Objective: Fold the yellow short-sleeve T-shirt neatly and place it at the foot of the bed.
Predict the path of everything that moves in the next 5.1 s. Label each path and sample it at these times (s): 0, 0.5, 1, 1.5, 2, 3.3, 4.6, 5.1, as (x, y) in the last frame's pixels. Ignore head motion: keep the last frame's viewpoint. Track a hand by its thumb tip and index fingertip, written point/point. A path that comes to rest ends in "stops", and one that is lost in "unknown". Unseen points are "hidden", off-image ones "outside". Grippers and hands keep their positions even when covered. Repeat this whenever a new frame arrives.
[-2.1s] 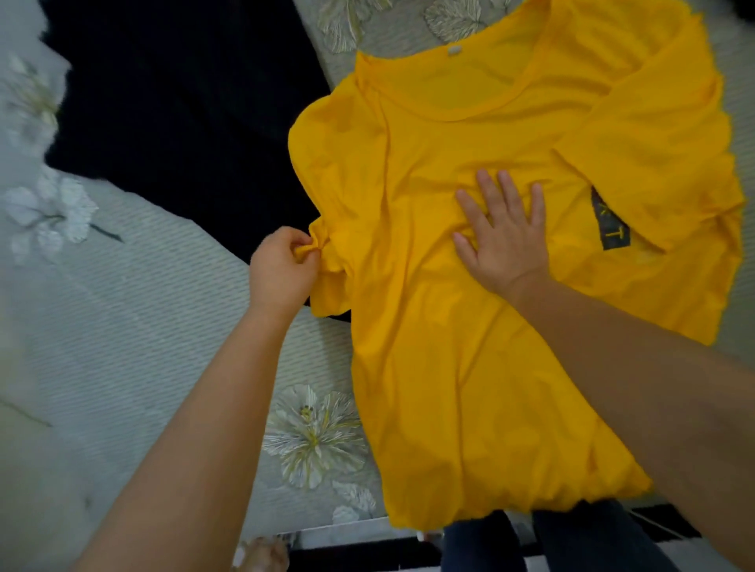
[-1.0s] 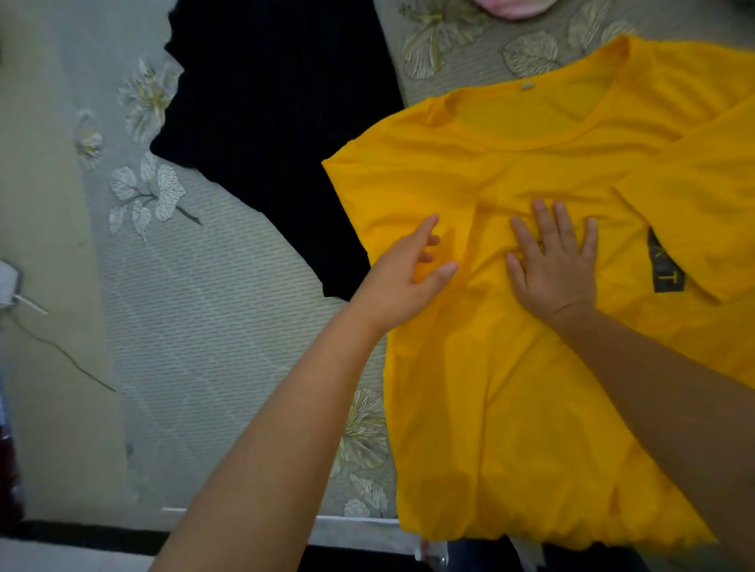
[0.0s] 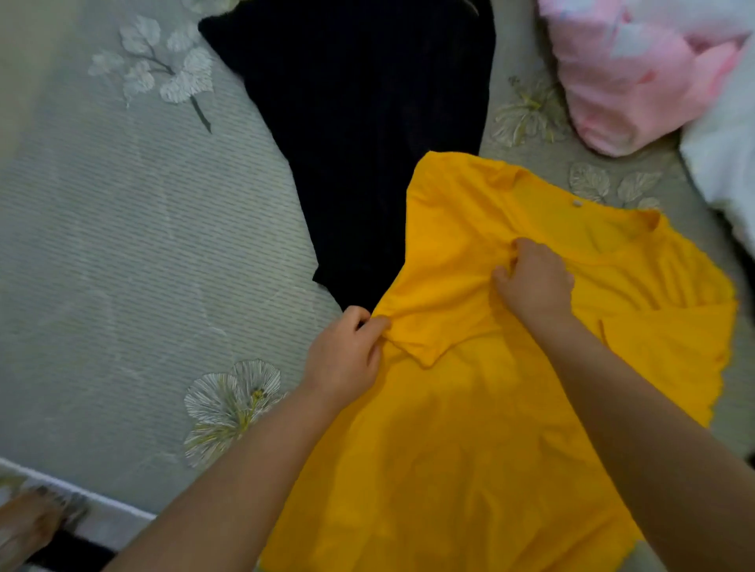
yellow short-sleeve T-shirt: (507, 377) (465, 366) (474, 391) (488, 401) (495, 448) (491, 491) (585, 429) (545, 328)
left hand: (383, 339)/(385, 333) (363, 313)/(365, 320) (366, 326)/(334, 297) (315, 495)/(293, 460) outside/(253, 556) outside (374, 272)/(380, 265) (433, 124)/(405, 117)
right hand: (498, 266)/(515, 243) (414, 141)/(414, 122) (470, 265)/(493, 235) outside outside outside outside outside/(740, 295)

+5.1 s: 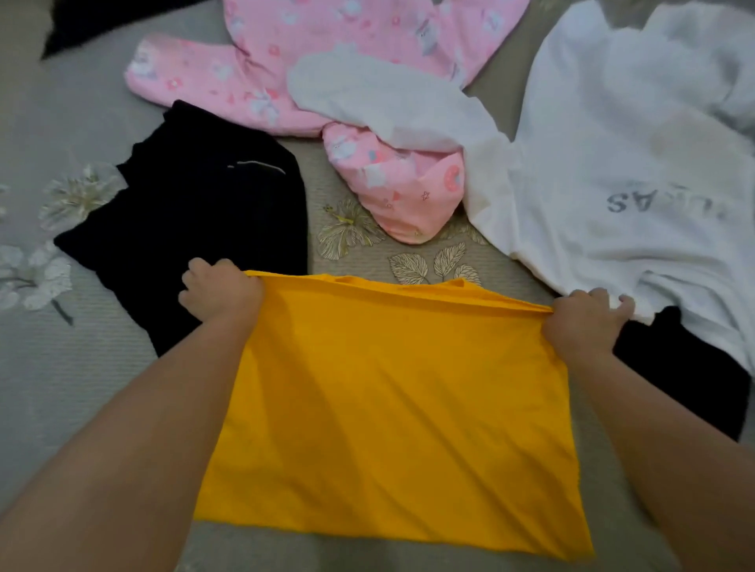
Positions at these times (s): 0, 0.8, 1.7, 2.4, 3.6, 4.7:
yellow short-sleeve T-shirt: (395, 413) (401, 392) (398, 377) (447, 431) (336, 392) (322, 377)
left hand: (241, 275)/(221, 273) (344, 300)/(332, 270) (268, 508)/(238, 468) (558, 384)/(597, 373) (334, 306)/(334, 300) (241, 345)/(284, 341)
right hand: (568, 321)/(557, 322) (513, 306)/(519, 285) (569, 482)/(588, 495) (567, 482)/(576, 493) (281, 482)/(290, 478) (209, 459)/(256, 431)

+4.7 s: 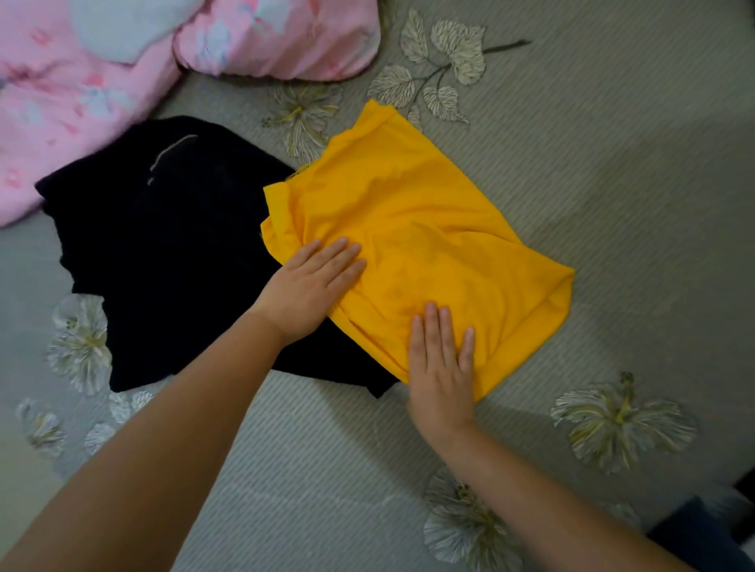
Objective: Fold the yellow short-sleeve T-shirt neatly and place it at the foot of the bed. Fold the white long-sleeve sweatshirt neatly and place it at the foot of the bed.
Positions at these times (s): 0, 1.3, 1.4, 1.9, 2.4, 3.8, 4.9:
yellow short-sleeve T-shirt: (419, 254) (461, 294) (481, 290) outside outside outside outside
white long-sleeve sweatshirt: (130, 24) (130, 24) (130, 24) (130, 24) (130, 24) (130, 24) outside
left hand: (336, 294)/(365, 253) (364, 405)/(388, 349) (398, 389)/(412, 338) outside unknown
right hand: (412, 386)/(420, 337) (561, 378)/(535, 348) (614, 369)/(584, 332) outside unknown

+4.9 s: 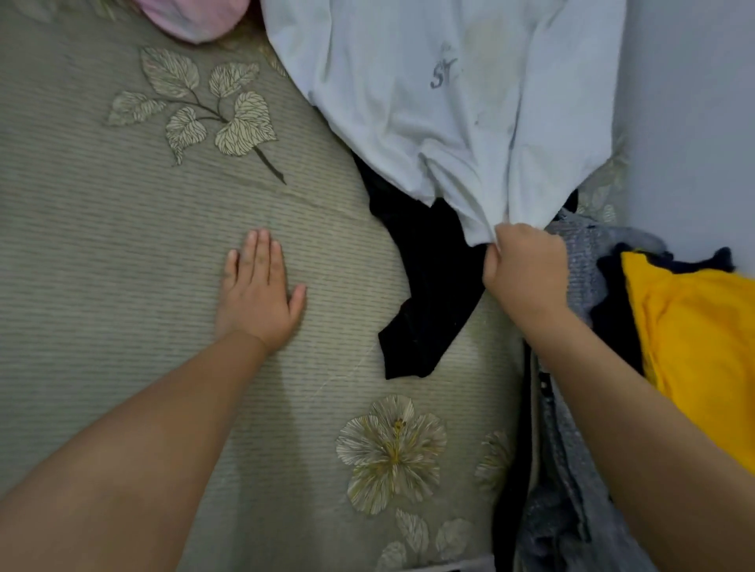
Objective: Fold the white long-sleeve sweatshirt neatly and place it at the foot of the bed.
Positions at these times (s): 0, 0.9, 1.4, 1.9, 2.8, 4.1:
white long-sleeve sweatshirt: (472, 94) (270, 250) (242, 261) (288, 254) (268, 109) hidden
left hand: (301, 275)/(267, 232) outside outside outside/(100, 560) unknown
right hand: (502, 238)/(501, 252) (94, 380)/(98, 354) (158, 325)/(169, 324) (198, 370)/(164, 334) unknown

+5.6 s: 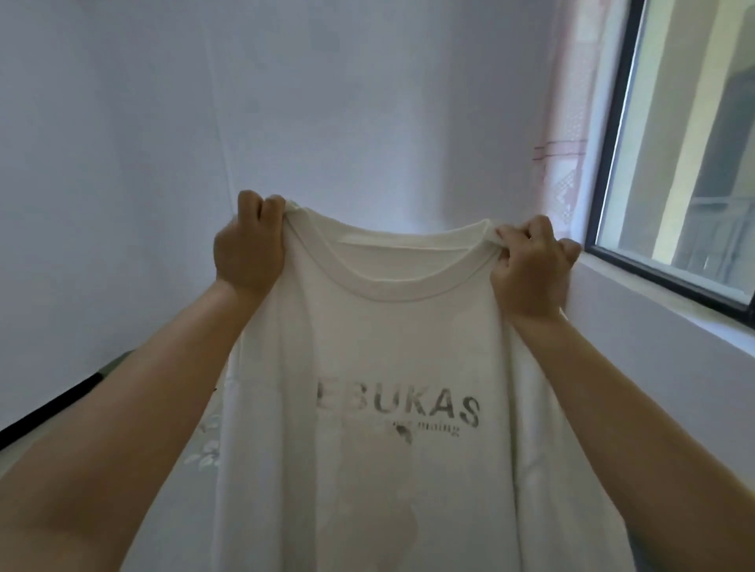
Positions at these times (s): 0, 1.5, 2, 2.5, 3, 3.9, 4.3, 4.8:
white long-sleeve sweatshirt: (395, 448) (362, 521) (361, 521) (356, 522) (331, 512) (275, 470) (268, 477) (279, 478)
left hand: (264, 227)/(266, 218) (314, 526)/(297, 520) (308, 542)/(295, 519) outside (186, 543)/(189, 540) (155, 497)/(152, 497) (153, 536)/(130, 525) (210, 462)/(213, 456)
right hand: (516, 258)/(501, 243) (341, 546)/(350, 537) (342, 544)/(353, 538) (344, 546)/(351, 527) (303, 480)/(295, 455) (252, 451)/(261, 444) (225, 503)/(232, 487) (304, 503)/(305, 495)

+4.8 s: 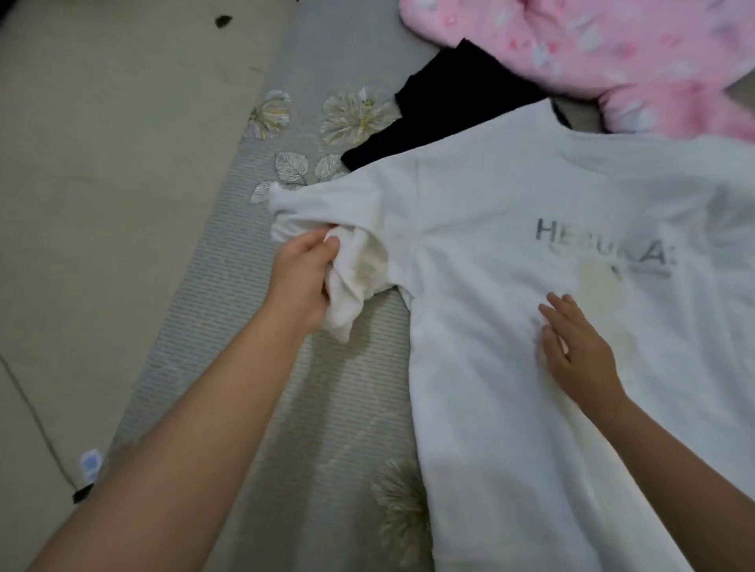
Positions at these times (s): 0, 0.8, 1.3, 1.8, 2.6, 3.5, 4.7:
white long-sleeve sweatshirt: (572, 342) (630, 362) (611, 344) (588, 348) (606, 300) (572, 342) (650, 325)
left hand: (342, 241)/(352, 234) (467, 319)/(450, 278) (407, 289)/(418, 281) (418, 280)/(438, 258) (476, 159)/(466, 152) (732, 511)/(679, 458) (480, 220)/(454, 168)
right hand: (545, 333)/(540, 312) (694, 357)/(704, 308) (723, 345)/(699, 318) (700, 305)/(689, 296) (746, 218)/(729, 203) outside (618, 132)/(597, 102)

